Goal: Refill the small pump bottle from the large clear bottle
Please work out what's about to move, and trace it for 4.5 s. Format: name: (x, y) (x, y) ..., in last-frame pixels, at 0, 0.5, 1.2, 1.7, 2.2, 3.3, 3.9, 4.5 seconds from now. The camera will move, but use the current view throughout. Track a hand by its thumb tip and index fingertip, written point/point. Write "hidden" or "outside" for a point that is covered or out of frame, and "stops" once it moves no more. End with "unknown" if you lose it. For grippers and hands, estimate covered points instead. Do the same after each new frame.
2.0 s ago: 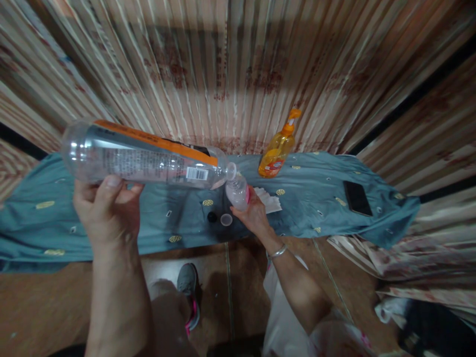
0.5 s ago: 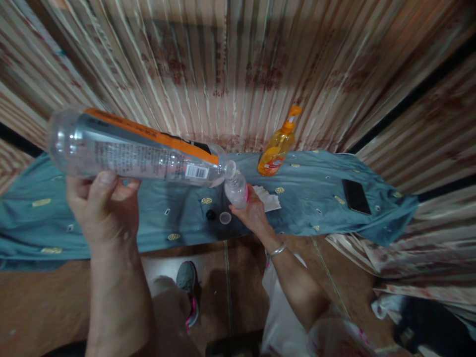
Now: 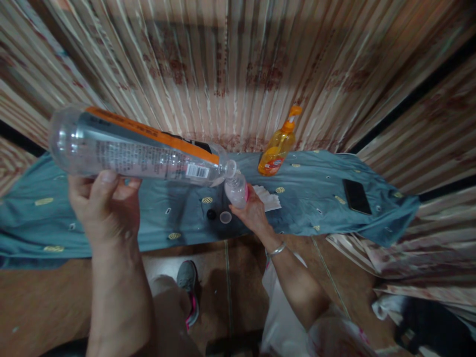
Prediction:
large clear bottle with orange label: (141, 152) (141, 151) (139, 150) (140, 147) (139, 148) (135, 146) stops
left hand: (128, 174)/(83, 141) (125, 172)/(103, 165) (121, 171)/(97, 165) (124, 171)/(93, 158) (120, 172)/(76, 138) (119, 175)/(64, 132) (121, 173)/(67, 137) (124, 173)/(57, 128)

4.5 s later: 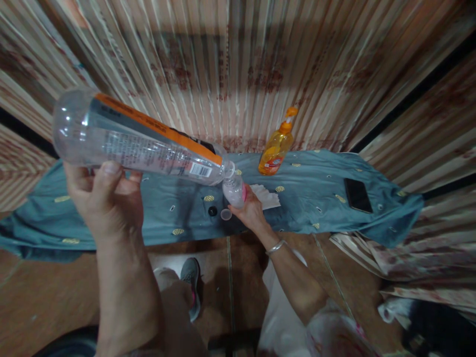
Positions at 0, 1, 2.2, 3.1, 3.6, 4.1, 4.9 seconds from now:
large clear bottle with orange label: (142, 144) (142, 141) (146, 140) (157, 146) (174, 167) (180, 175) (191, 179)
small bottle with pink label: (235, 190) (234, 191) (233, 191) (235, 190) (244, 185) (248, 182) (251, 187)
left hand: (132, 168)/(79, 132) (127, 169)/(84, 137) (132, 170)/(102, 153) (138, 163)/(116, 154) (138, 168)/(134, 170) (147, 182)/(154, 184) (161, 193)/(168, 191)
right hand: (230, 206)/(240, 184) (230, 206)/(239, 184) (229, 206)/(240, 183) (230, 206)/(241, 184) (234, 200)/(244, 184) (235, 196)/(248, 183) (238, 200)/(254, 181)

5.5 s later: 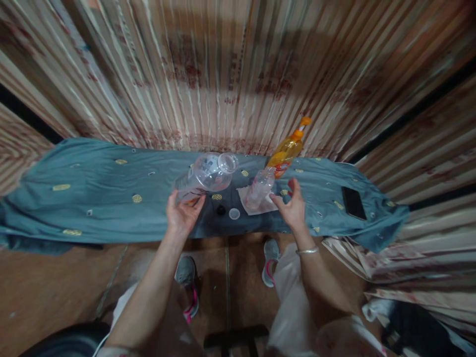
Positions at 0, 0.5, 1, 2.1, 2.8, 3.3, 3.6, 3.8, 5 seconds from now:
large clear bottle with orange label: (205, 176) (215, 179) (220, 181) (198, 178) stops
small bottle with pink label: (260, 189) (260, 189) (260, 189) (260, 189) (260, 189) (257, 182) (250, 181) (254, 182) (260, 201)
white tissue: (257, 202) (257, 202) (257, 202) (257, 202) (257, 202) (262, 198) (270, 195) (284, 190) (270, 191)
left hand: (176, 188)/(187, 186) (187, 192)/(198, 189) (197, 193)/(199, 189) (210, 194)/(190, 178) (254, 205)/(235, 180) (262, 196)/(250, 180) (247, 180)/(243, 177) (259, 193)/(249, 183) (272, 224)/(262, 216)
right hand: (268, 194)/(290, 177) (218, 206)/(248, 165) (207, 181)/(238, 150) (263, 211)/(273, 194) (264, 201)/(272, 197) (263, 201)/(264, 202) (265, 187)/(268, 194) (277, 184)/(268, 187) (252, 204)/(255, 182)

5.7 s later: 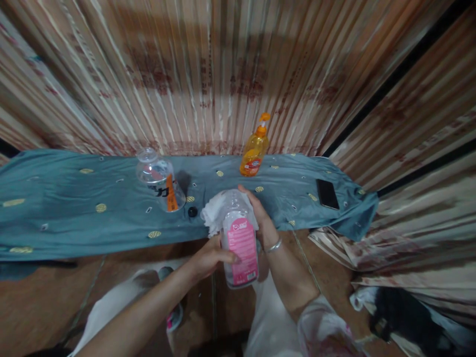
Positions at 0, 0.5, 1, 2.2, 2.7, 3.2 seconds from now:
small bottle with pink label: (239, 241) (212, 201) (235, 208) (242, 211) (239, 201) (234, 199)
white tissue: (225, 192) (224, 194) (250, 186) (250, 184) (255, 185) (253, 198)
left hand: (241, 262)/(245, 248) (234, 221)/(228, 207) (232, 228)/(232, 211) unknown

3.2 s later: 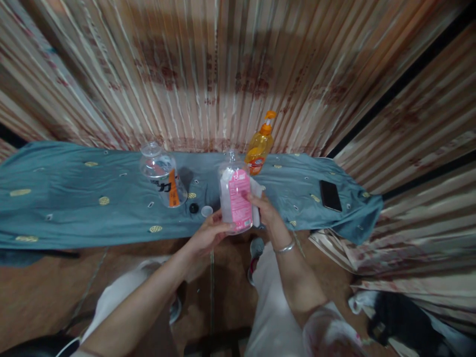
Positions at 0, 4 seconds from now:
small bottle with pink label: (237, 196) (167, 214)
white tissue: (255, 196) (245, 213)
left hand: (238, 226)/(237, 214) (184, 224)/(177, 211)
right hand: (242, 194)/(237, 190) (196, 215)/(195, 202)

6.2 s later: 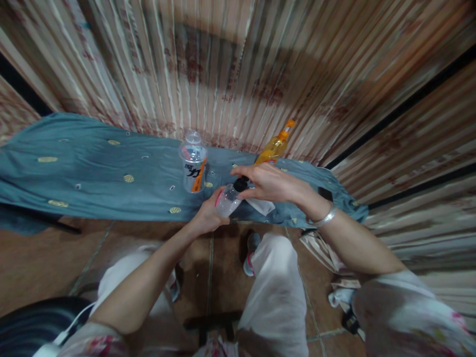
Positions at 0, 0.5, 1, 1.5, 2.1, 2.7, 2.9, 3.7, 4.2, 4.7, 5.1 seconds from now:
left hand: (229, 220)/(229, 189) (230, 218)/(229, 187) (229, 217)/(227, 185) (228, 217)/(226, 185) (228, 217)/(226, 185) (228, 215)/(226, 184) (228, 216)/(225, 185) (228, 216)/(225, 183) stops
right hand: (238, 194)/(229, 181) (235, 194)/(228, 180) (233, 189)/(231, 183) (233, 190)/(231, 179) (232, 189)/(227, 177) (232, 188)/(226, 176) (230, 188)/(228, 175) (229, 188)/(226, 175) (227, 187)/(227, 176) stops

